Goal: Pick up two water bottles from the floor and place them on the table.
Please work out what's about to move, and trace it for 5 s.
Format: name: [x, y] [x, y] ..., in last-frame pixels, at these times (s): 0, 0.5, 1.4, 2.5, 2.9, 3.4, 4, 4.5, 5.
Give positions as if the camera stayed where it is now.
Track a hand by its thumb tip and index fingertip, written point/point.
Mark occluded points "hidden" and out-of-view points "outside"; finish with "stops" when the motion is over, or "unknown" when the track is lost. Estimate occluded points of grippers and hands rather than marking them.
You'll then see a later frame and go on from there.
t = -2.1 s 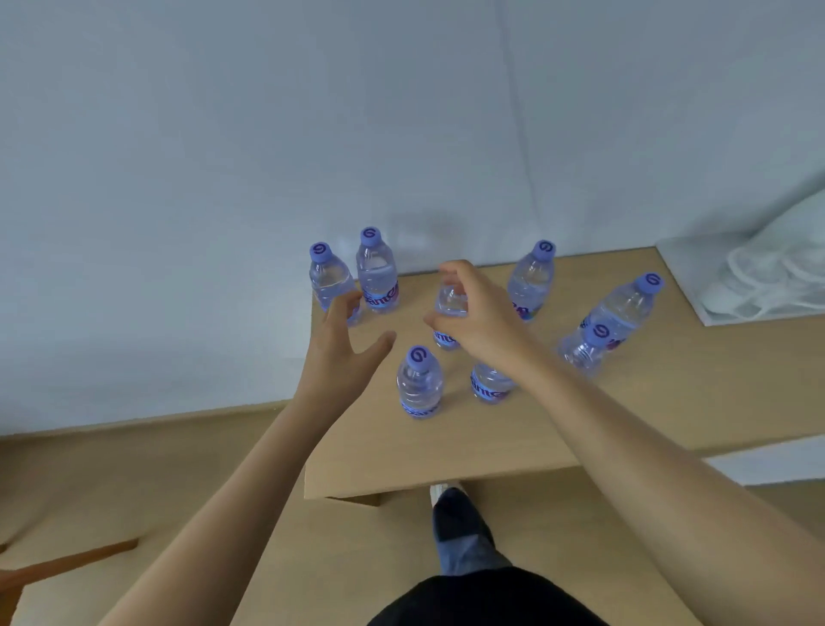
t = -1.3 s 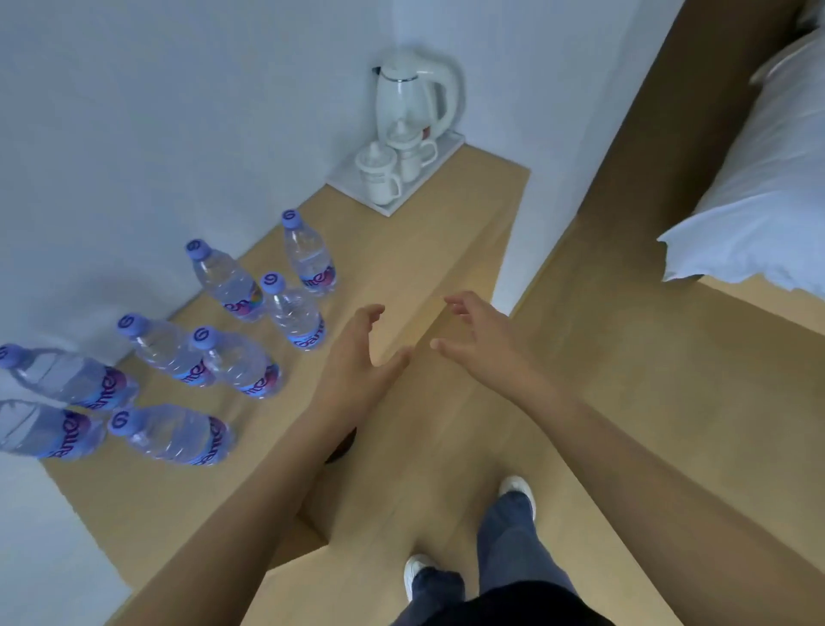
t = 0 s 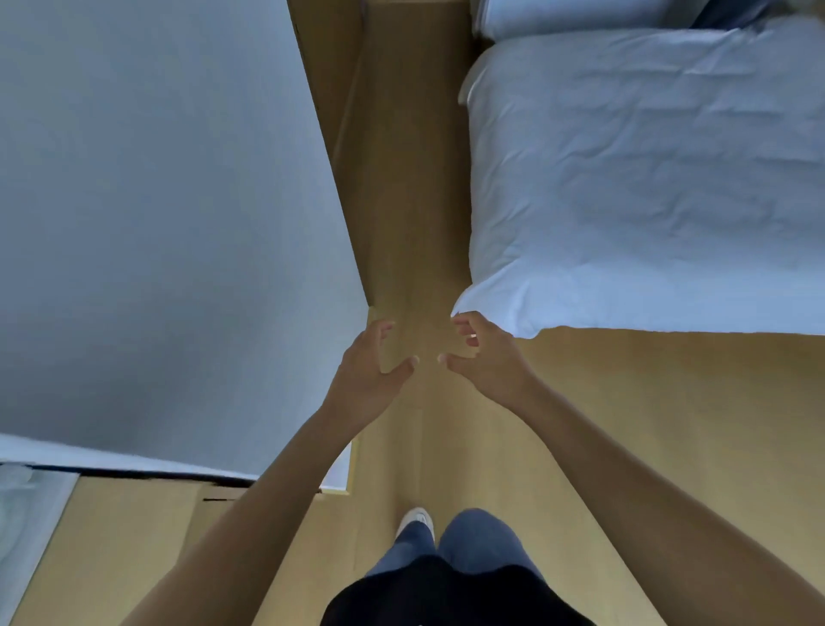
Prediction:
left hand: [417, 354]/[392, 318] [447, 164]/[428, 149] [420, 6]/[410, 3] outside outside outside outside outside outside
right hand: [439, 355]/[451, 317] [464, 171]/[470, 154] [436, 10]/[443, 9] outside outside outside outside outside outside

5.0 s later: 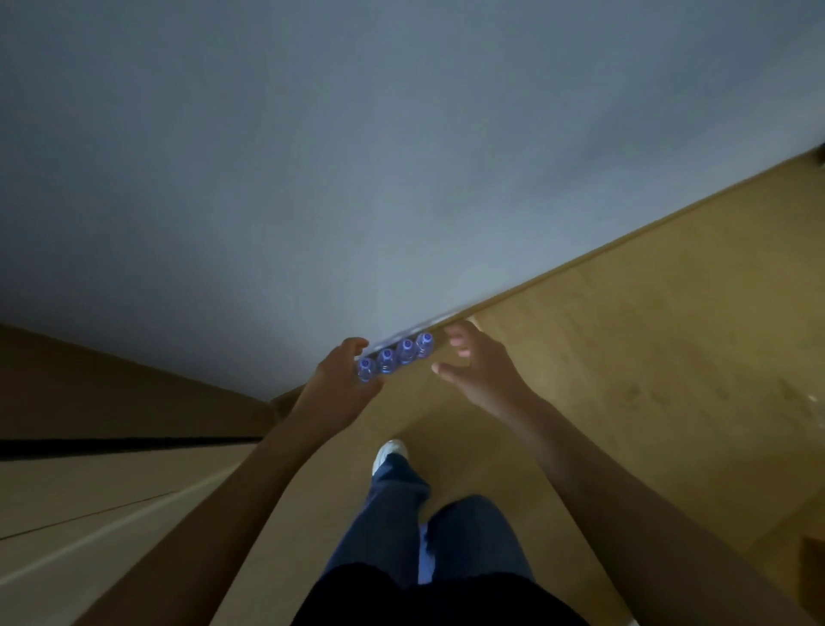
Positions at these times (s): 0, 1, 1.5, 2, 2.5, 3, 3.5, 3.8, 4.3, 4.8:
clear water bottle with blue cap: [366, 369] [366, 369] [367, 367] [369, 367] [358, 373] [314, 395] [200, 518] outside outside outside
clear water bottle with blue cap: [387, 360] [387, 360] [387, 358] [387, 359] [382, 362] [343, 368] [231, 453] outside outside outside
left hand: [391, 370]/[370, 341] [371, 371]/[361, 360] [376, 374]/[361, 359] [378, 373]/[368, 360] [370, 379]/[355, 364] [330, 396]/[299, 386] [202, 520]/[156, 532] outside outside unknown
right hand: [435, 364]/[443, 330] [395, 362]/[395, 346] [383, 368]/[383, 345] [381, 369]/[381, 358] [375, 374]/[373, 354] [331, 388]/[324, 363] [201, 511]/[174, 464] outside outside unknown

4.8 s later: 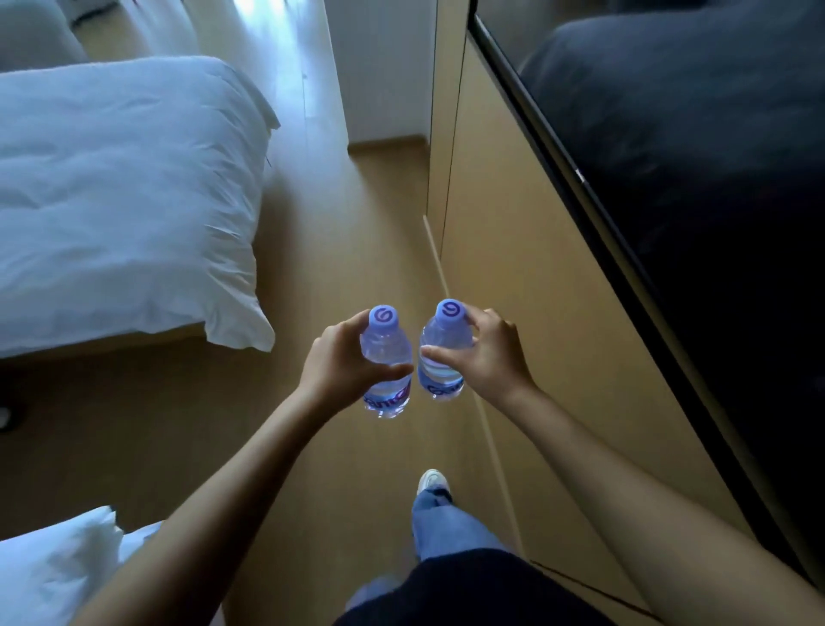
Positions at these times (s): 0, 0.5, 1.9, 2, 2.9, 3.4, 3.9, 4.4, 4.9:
clear water bottle with blue cap: [385, 361] [342, 169] outside outside outside outside outside outside outside
clear water bottle with blue cap: [445, 348] [385, 161] outside outside outside outside outside outside outside
left hand: [415, 364]/[394, 325] [362, 171]/[347, 149] outside outside outside outside outside outside outside
right hand: [423, 349]/[442, 309] [369, 159]/[381, 135] outside outside outside outside outside outside outside

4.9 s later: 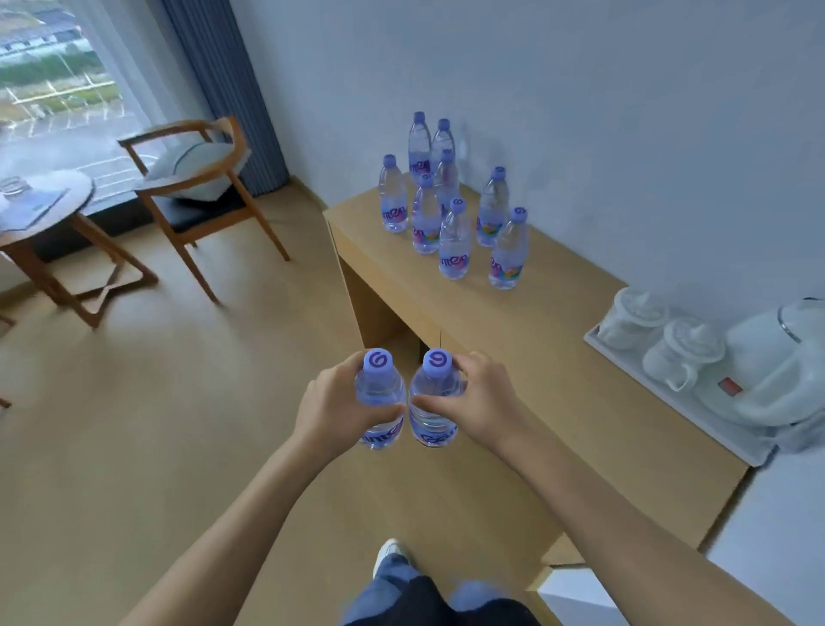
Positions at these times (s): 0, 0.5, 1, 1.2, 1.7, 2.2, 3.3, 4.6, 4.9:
clear water bottle with blue cap: [380, 398] [460, 282] [536, 246] [553, 244] [574, 242] [574, 243] hidden hidden hidden
clear water bottle with blue cap: [436, 398] [502, 276] [585, 218] [597, 210] [610, 206] [612, 215] [619, 191] hidden hidden
left hand: [404, 406]/[389, 371] [476, 294]/[472, 267] [543, 257]/[537, 239] [555, 256]/[557, 238] [574, 253]/[584, 236] [577, 260]/[589, 234] [613, 234]/[640, 209] outside outside
right hand: [419, 392]/[436, 376] [490, 275]/[510, 279] [567, 227]/[582, 220] [578, 221]/[593, 212] [594, 216]/[608, 212] [596, 225]/[614, 220] [644, 231]/[693, 221] outside outside

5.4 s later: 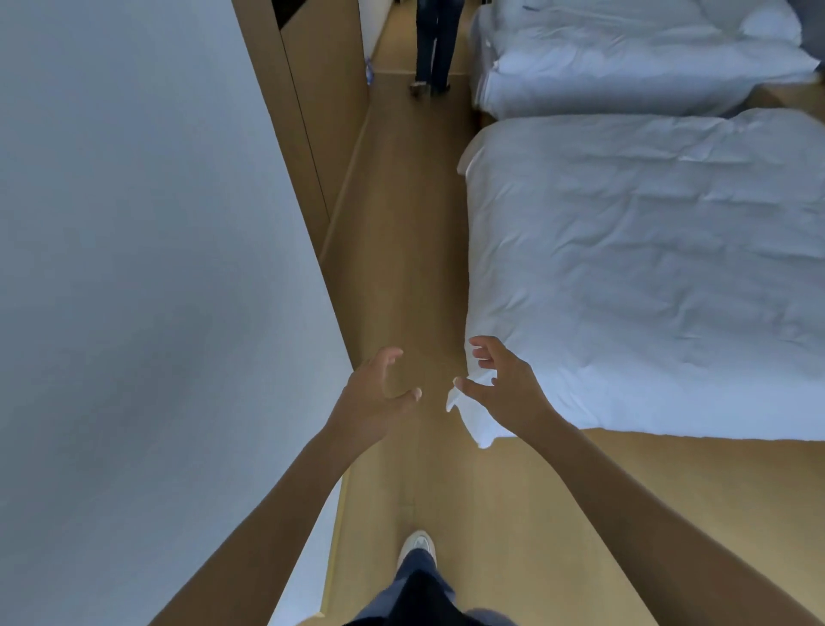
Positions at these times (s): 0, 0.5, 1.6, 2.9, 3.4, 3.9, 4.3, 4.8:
left hand: [423, 386]/[402, 349] [411, 236]/[398, 217] [376, 55]/[370, 50] outside outside outside outside outside
right hand: [455, 378]/[468, 339] [432, 236]/[442, 216] [393, 56]/[399, 49] outside outside outside outside outside

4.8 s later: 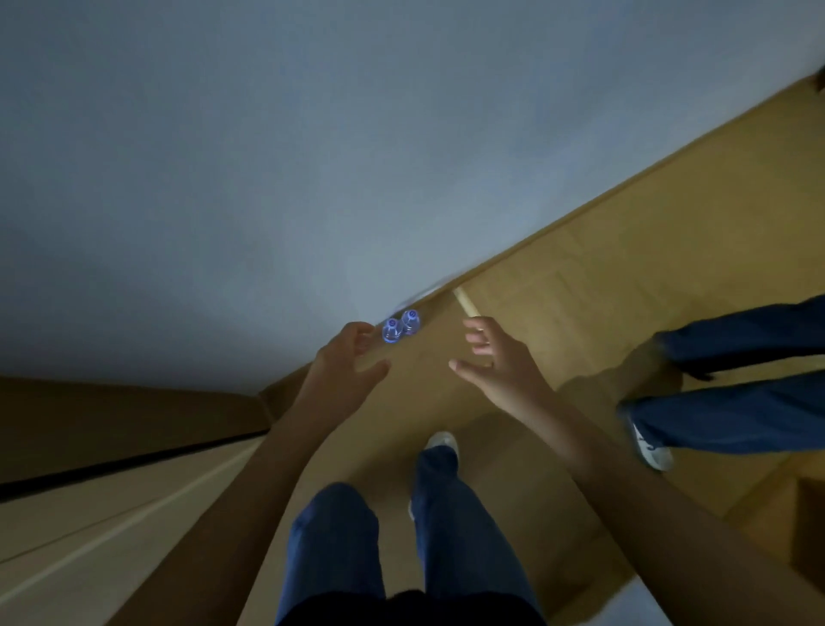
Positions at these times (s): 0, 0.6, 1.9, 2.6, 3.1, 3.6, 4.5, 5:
clear water bottle with blue cap: [392, 330] [392, 330] [386, 328] [323, 346] outside outside hidden hidden
clear water bottle with blue cap: [410, 321] [410, 321] [407, 322] [360, 319] [160, 565] outside hidden hidden
left hand: [389, 359]/[375, 328] [394, 338]/[383, 323] [396, 336]/[389, 321] [348, 345]/[316, 324] outside unknown
right hand: [450, 359]/[465, 319] [432, 328]/[440, 310] [402, 336]/[405, 315] [353, 345]/[345, 300] [165, 618]/[70, 560] outside unknown

